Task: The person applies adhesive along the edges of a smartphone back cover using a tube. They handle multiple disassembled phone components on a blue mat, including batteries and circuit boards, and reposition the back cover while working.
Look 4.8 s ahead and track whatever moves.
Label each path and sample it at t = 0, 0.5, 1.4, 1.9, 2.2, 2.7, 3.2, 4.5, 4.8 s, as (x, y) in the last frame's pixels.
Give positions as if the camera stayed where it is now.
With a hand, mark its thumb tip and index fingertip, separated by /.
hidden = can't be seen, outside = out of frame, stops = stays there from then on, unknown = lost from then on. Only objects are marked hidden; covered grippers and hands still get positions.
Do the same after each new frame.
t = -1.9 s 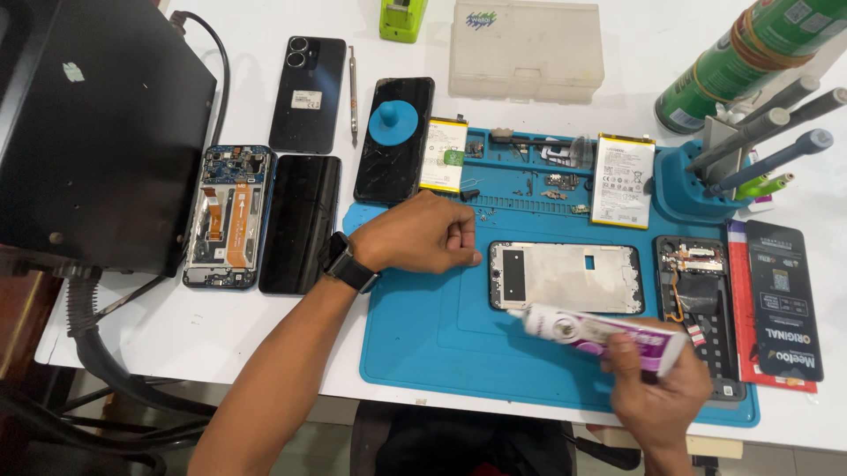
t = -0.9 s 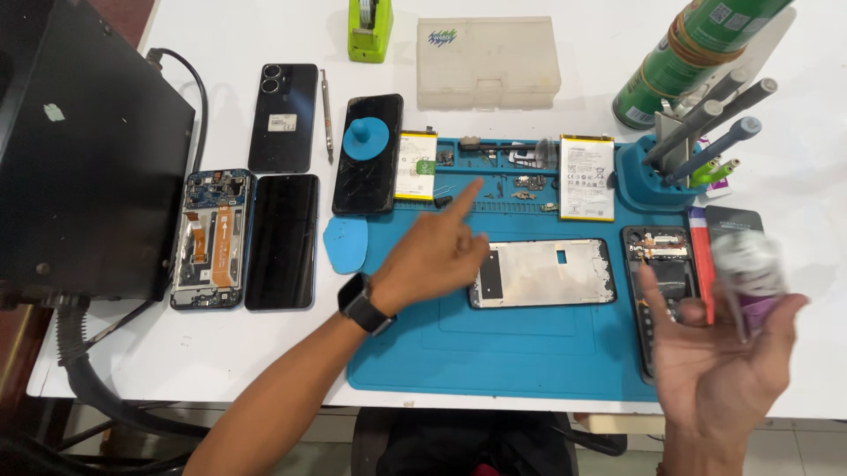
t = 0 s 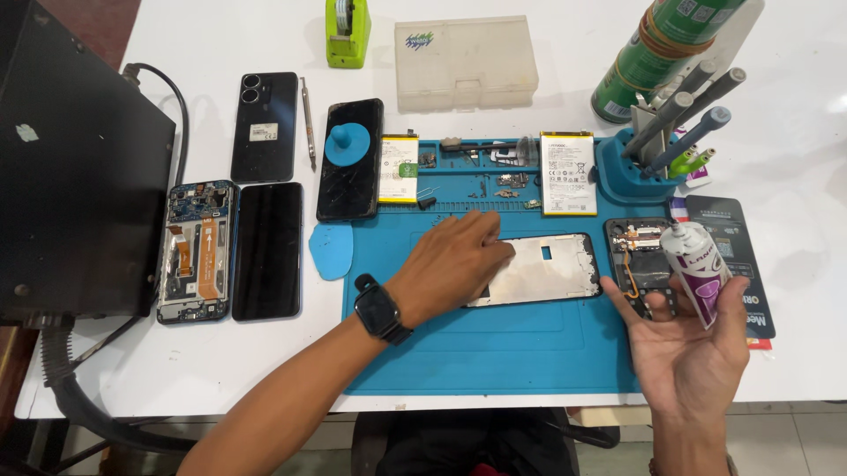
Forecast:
white and purple adhesive tube: (699, 271) (692, 281) (668, 299) (625, 291) (616, 275) (575, 271) (574, 270) (583, 269) (584, 270)
phone frame with silver plate: (529, 270) (529, 270) (526, 270) (515, 275) stops
left hand: (500, 264)/(502, 260) (451, 272)/(412, 284) (467, 234)/(482, 209) (462, 246)/(479, 224) (451, 230)/(456, 209) (424, 223)/(419, 222) (421, 226)/(412, 221) (416, 222)/(408, 217) (415, 220)/(407, 216)
right hand: (754, 283)/(694, 272) (749, 292)/(691, 280) (721, 304)/(675, 290) (669, 292)/(626, 285) (630, 279)/(626, 271) (585, 278)/(603, 265) (583, 276)/(599, 269) (590, 274)/(603, 272) (591, 273)/(605, 272)

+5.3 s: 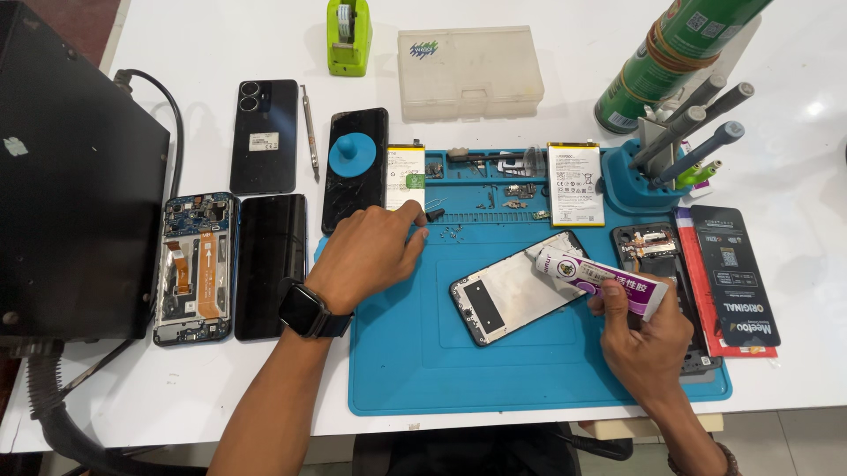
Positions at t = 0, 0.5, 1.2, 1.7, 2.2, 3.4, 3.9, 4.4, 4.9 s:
white and purple adhesive tube: (597, 280) (602, 278) (609, 278) (614, 277) (617, 276) (625, 273) (628, 274) stops
right hand: (605, 284)/(619, 285) (610, 282)/(622, 283) (616, 280)/(628, 284) (619, 280)/(633, 285) (621, 279)/(635, 288) (628, 276)/(640, 287) stops

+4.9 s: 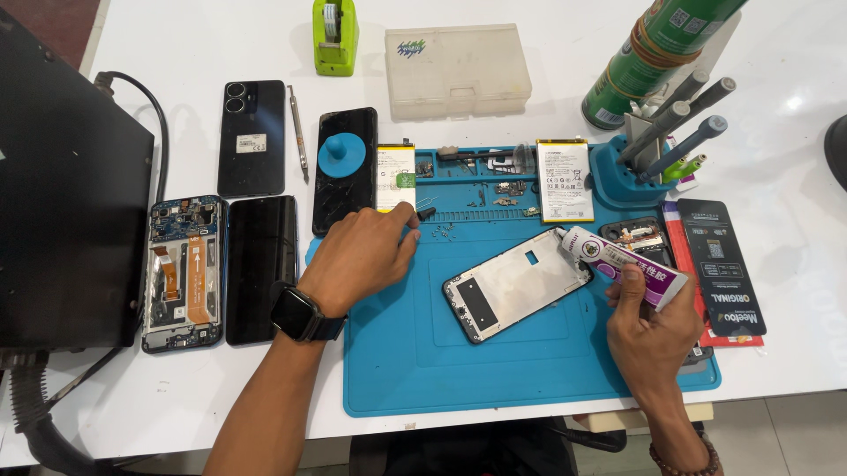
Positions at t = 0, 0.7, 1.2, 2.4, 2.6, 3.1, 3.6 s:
white and purple adhesive tube: (622, 264) (624, 265) (626, 264) (709, 295) (735, 292) (693, 298) (641, 293)
black phone housing with copper flex cable: (654, 291) (654, 291) (654, 291) (637, 300) (633, 300) (660, 291) (676, 304)
left hand: (414, 236)/(408, 231) (414, 237)/(406, 232) (414, 237)/(406, 231) (425, 224)/(415, 229) (449, 245)/(451, 236) (475, 259)/(479, 245) (497, 265)/(493, 252)
right hand: (624, 266)/(635, 277) (627, 265)/(638, 276) (627, 265)/(640, 277) (713, 298)/(721, 309) (764, 313)/(741, 305) (726, 316)/(706, 290) (679, 311)/(645, 291)

